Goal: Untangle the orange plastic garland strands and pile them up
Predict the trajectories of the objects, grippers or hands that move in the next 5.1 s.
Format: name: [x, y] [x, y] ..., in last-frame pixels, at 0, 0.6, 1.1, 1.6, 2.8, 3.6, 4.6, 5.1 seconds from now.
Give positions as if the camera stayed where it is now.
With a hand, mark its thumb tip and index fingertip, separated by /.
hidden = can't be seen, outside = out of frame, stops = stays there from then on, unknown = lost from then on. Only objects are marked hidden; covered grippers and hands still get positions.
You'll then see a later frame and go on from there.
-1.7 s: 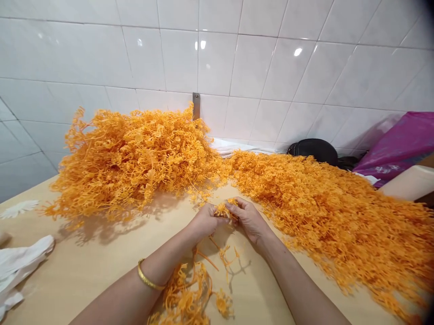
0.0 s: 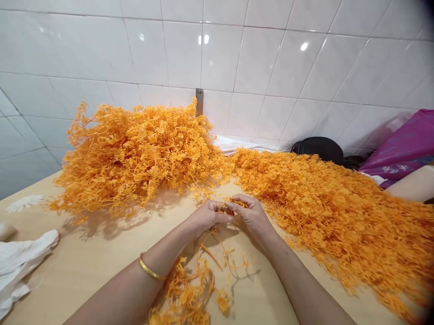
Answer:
orange plastic garland strand: [195, 280] [201, 275] [203, 275] [198, 281] [202, 278] [212, 264] [230, 237] [241, 220]
left hand: [235, 218]/[233, 217] [222, 206]/[222, 213] [225, 209]/[225, 217] [231, 206]/[228, 219] [215, 193]/[217, 203] [206, 188]/[213, 190] [220, 200]/[223, 201] [215, 193]/[216, 191]
right hand: [228, 204]/[228, 207] [233, 202]/[238, 209] [231, 205]/[232, 205] [253, 189]/[260, 197] unknown

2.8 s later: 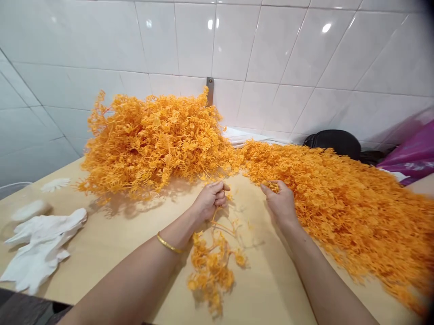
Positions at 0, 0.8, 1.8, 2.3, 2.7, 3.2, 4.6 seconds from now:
orange plastic garland strand: [213, 257] [223, 246] [240, 224] [251, 209] [240, 211] [240, 220] [243, 219]
left hand: [225, 183]/[227, 192] [216, 178]/[224, 180] [230, 189]/[233, 190] [226, 183]/[227, 181] [218, 176]/[213, 185] [224, 179]/[216, 187] [242, 200]/[239, 200]

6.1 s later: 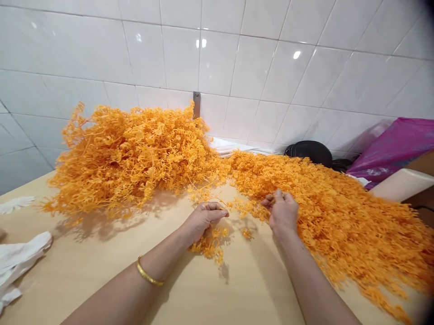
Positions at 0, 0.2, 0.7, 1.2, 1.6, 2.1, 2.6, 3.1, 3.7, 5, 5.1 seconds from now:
orange plastic garland strand: [212, 237] [214, 235] [214, 235] [211, 238] [210, 239] [203, 239] [213, 236] [212, 235] [212, 235] [222, 225] [223, 225]
left hand: [228, 212]/[227, 216] [228, 214]/[230, 210] [225, 216]/[230, 204] [222, 208]/[227, 208] [227, 211]/[230, 214] [223, 209]/[225, 215] [225, 205]/[225, 210] [221, 204]/[223, 208] [226, 207]/[225, 213] [215, 195]/[220, 196] [220, 199]/[220, 198]
right hand: [270, 188]/[271, 193] [253, 195]/[251, 191] [227, 208]/[232, 214] [259, 187]/[256, 187] [242, 192]/[242, 201] [265, 185]/[264, 191] [238, 194]/[239, 191] [253, 189]/[253, 192] [257, 184]/[254, 196] [219, 207]/[221, 208] [221, 206]/[222, 211]

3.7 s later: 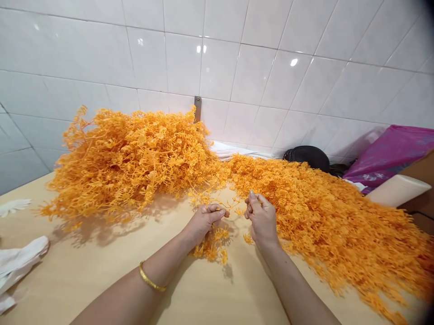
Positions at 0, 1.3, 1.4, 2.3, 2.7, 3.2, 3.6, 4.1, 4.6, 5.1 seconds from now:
orange plastic garland strand: [213, 240] [224, 230] [224, 230] [218, 235] [213, 244] [214, 242] [212, 237] [221, 219] [225, 222] [227, 226]
left hand: [227, 212]/[226, 217] [216, 199]/[221, 201] [221, 204]/[221, 202] [217, 203]/[216, 201] [223, 209]/[222, 211] [218, 206]/[219, 207] [211, 198]/[214, 199] [224, 205]/[226, 207] [230, 218]/[232, 215] [233, 219]/[229, 221]
right hand: [258, 190]/[255, 201] [220, 212]/[222, 213] [222, 211]/[223, 216] [216, 214]/[216, 218] [222, 226]/[213, 226] [251, 215]/[250, 223] [226, 228]/[221, 217] [234, 208]/[231, 210] [232, 211]/[230, 213] [230, 207]/[232, 214]

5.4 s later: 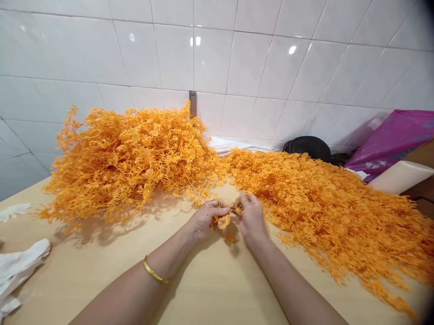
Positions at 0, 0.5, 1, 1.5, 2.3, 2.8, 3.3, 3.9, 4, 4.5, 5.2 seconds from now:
orange plastic garland strand: [223, 218] [221, 213] [230, 212] [228, 182] [223, 179] [219, 180] [215, 185] [213, 187] [212, 188] [205, 194] [212, 182]
left hand: [231, 212]/[226, 212] [226, 208]/[223, 206] [236, 206]/[233, 205] [243, 180]/[238, 178] [232, 170]/[231, 169] [224, 170]/[224, 171] [235, 184]/[231, 184] [234, 183]/[229, 185] [236, 182]/[231, 186] [228, 182]/[228, 184] [218, 171]/[219, 174]
right hand: [244, 190]/[246, 199] [232, 200]/[232, 199] [238, 190]/[241, 200] [301, 146]/[296, 159] [238, 165]/[240, 171] [238, 169]/[239, 178] [235, 176]/[235, 176] [233, 173]/[233, 184] [232, 170]/[235, 183] [253, 160]/[252, 164] [226, 177]/[229, 182]

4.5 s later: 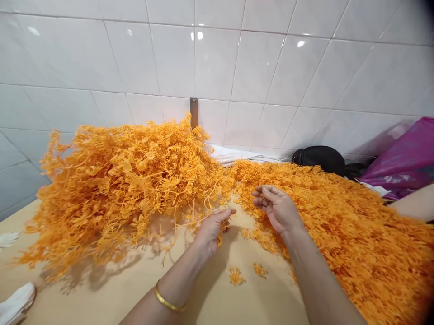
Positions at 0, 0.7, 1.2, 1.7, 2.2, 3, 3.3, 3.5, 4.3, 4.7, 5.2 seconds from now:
orange plastic garland strand: [207, 224] [215, 212] [216, 217] [217, 218] [216, 219] [220, 212] [222, 221] [218, 214] [219, 221] [217, 213] [223, 212]
left hand: [233, 211]/[233, 211] [222, 199]/[224, 202] [229, 212]/[226, 210] [225, 214]/[223, 206] [235, 217]/[229, 212] [236, 211]/[230, 214] [240, 217]/[235, 223] [238, 215]/[234, 223] [222, 204]/[225, 207] [216, 199]/[217, 200] [234, 211]/[233, 213]
right hand: [263, 187]/[262, 191] [232, 209]/[235, 213] [235, 211]/[240, 219] [235, 218]/[244, 223] [233, 211]/[238, 218] [239, 206]/[242, 209] [236, 209]/[241, 215] [235, 213]/[235, 211] unknown

